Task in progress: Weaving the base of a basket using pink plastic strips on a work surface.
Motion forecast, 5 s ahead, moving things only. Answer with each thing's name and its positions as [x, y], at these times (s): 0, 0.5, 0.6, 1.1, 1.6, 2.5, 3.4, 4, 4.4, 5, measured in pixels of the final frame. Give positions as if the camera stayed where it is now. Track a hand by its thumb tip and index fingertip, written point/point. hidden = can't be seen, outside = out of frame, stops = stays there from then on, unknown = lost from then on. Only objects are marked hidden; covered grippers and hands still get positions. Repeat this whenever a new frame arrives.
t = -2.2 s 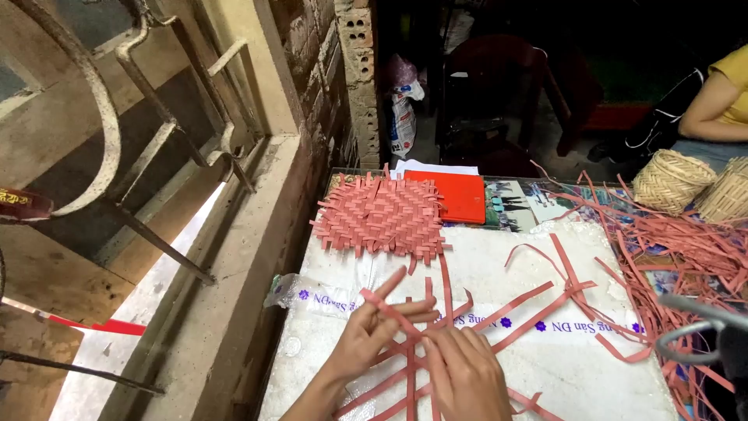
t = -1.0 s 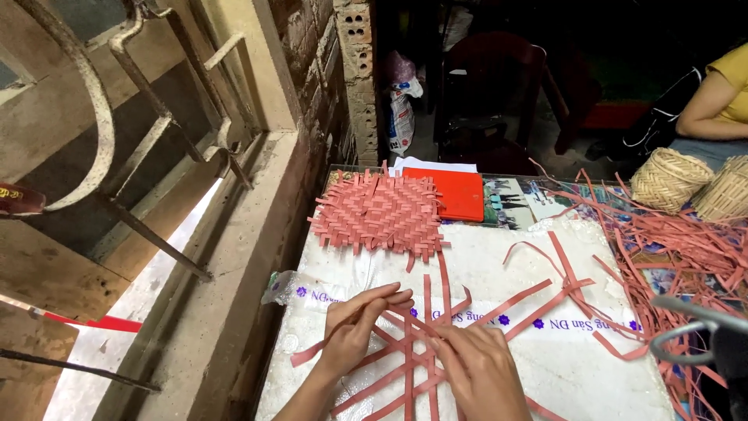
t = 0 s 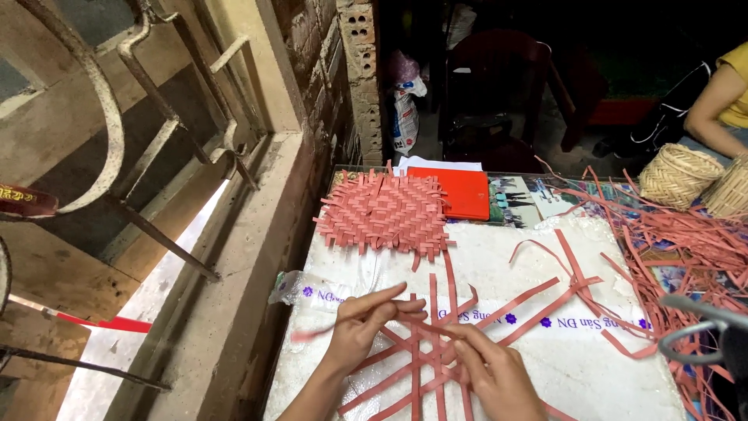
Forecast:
long pink plastic strip: [409, 318] [422, 317] [423, 319] [444, 340] [424, 335] [431, 335] [432, 320] [421, 325] [429, 323] [416, 318]
left hand: [394, 306]/[406, 284] [389, 285]/[391, 286] [384, 283]/[385, 290] [402, 309]/[413, 327] [390, 312]/[392, 310] [387, 287]/[392, 297] [382, 281]/[391, 290] [384, 293]/[384, 314] [406, 299]/[422, 306] [393, 288]/[403, 290]
right hand: [459, 343]/[438, 326] [472, 357]/[460, 369] [471, 355]/[462, 367] [489, 343]/[481, 345] [429, 365]/[422, 352] [463, 363]/[456, 346] [465, 343]/[454, 339] [445, 332]/[455, 358] [437, 332]/[431, 342] [458, 358]/[440, 353]

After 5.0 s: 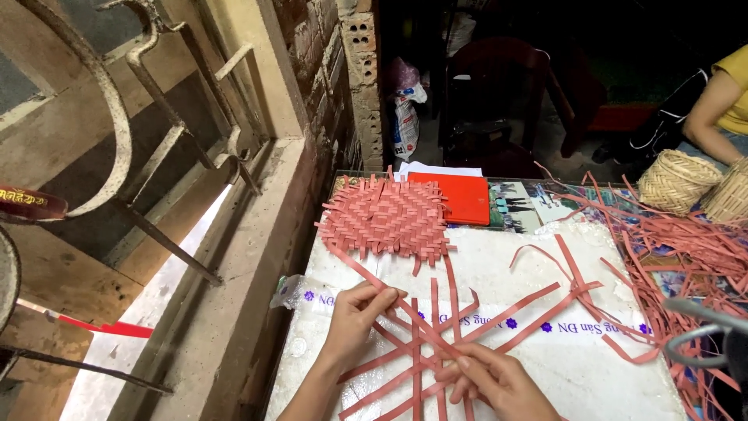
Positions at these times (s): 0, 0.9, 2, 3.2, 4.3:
long pink plastic strip: [418, 320] [513, 302] [509, 350] [474, 339] [476, 343]
left hand: [395, 290]/[406, 292] [424, 312]/[439, 303] [443, 320]/[432, 297] [419, 327]/[415, 273] [464, 363]/[476, 330]
right hand: [460, 360]/[443, 355] [530, 335]/[515, 336] [543, 379]/[527, 367] [489, 345]/[477, 343] [486, 348]/[481, 347]

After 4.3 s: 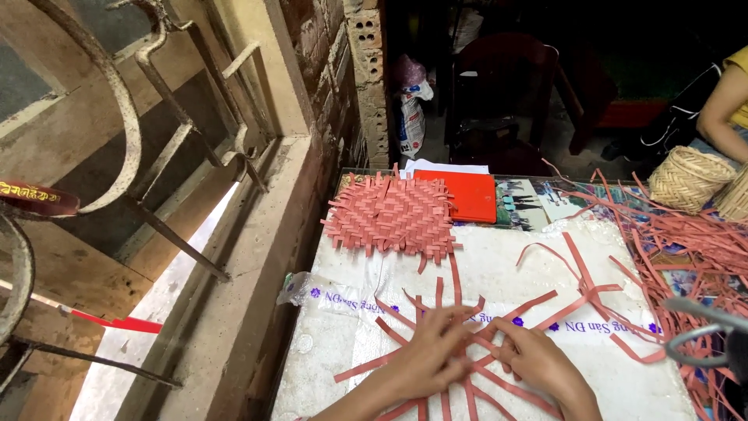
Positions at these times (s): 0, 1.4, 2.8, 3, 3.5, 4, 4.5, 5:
long pink plastic strip: [482, 340] [487, 332] [475, 337] [475, 337] [473, 337] [468, 338] stops
left hand: [469, 359]/[482, 326] [475, 384]/[480, 327] [451, 377]/[467, 315] [435, 368]/[448, 316] [440, 370]/[445, 321] [437, 368]/[438, 322] [438, 369]/[437, 321] [437, 369]/[445, 324]
right hand: [491, 345]/[487, 344] [515, 338]/[516, 340] [463, 368]/[476, 334] [463, 369]/[474, 336] [462, 368]/[469, 334] [464, 366]/[469, 335] [462, 366]/[467, 335] [462, 370]/[460, 320]

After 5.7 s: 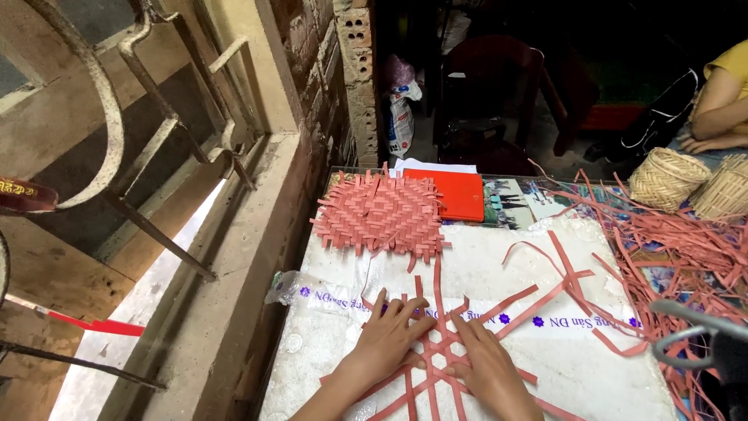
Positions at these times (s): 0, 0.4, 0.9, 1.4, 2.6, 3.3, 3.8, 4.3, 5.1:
left hand: [426, 361]/[430, 322] [423, 364]/[433, 323] [424, 365]/[432, 333] [459, 304]/[473, 300] [379, 301]/[395, 291] [445, 373]/[441, 322] [441, 361]/[450, 322] [441, 361]/[440, 327] [444, 362]/[437, 332]
right hand: [445, 367]/[452, 314] [440, 321]/[444, 309] [443, 328]/[452, 335] [454, 334]/[453, 335] [448, 331]/[458, 330] [451, 370]/[465, 331] [451, 366]/[459, 334] [449, 367]/[455, 334] [451, 370]/[452, 337]

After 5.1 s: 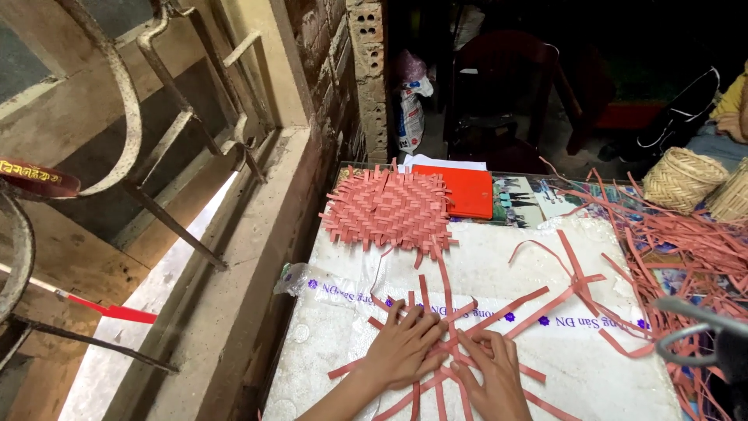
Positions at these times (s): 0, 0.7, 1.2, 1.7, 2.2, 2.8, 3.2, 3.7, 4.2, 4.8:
pink strip lattice (hexagonal basket base): [442, 347] [441, 348] [442, 348] [442, 346] [441, 347] [444, 351] [445, 348] [443, 348] [465, 345] [445, 358]
left hand: [447, 354]/[441, 325] [448, 353]/[446, 314] [446, 351]/[448, 321] [408, 317]/[428, 300] [432, 341]/[444, 318] [434, 342]/[446, 323] [417, 340]/[427, 321] [419, 358]/[411, 337] [397, 357]/[417, 352] [421, 400]/[433, 406]
right hand: [454, 363]/[456, 331] [439, 361]/[453, 305] [441, 366]/[454, 314] [441, 364]/[458, 312] [438, 365]/[455, 316] [440, 371]/[458, 322] [497, 364]/[495, 349] [485, 379]/[484, 368] [519, 359]/[515, 349] [491, 340]/[469, 330]

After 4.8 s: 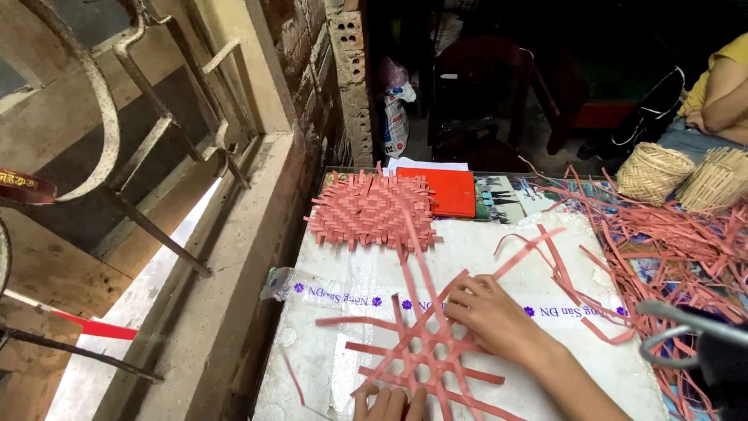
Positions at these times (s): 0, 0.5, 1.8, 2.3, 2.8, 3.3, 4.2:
left hand: [407, 390]/[419, 395] [417, 385]/[421, 366] [418, 369]/[404, 331] [413, 374]/[412, 325] [412, 384]/[411, 336] [416, 380]/[410, 334] [443, 402]/[432, 340]
right hand: [475, 330]/[453, 321] [453, 345]/[440, 323] [436, 369]/[439, 346] [438, 371]/[429, 324] [434, 373]/[433, 327] [436, 372]/[434, 327] unknown

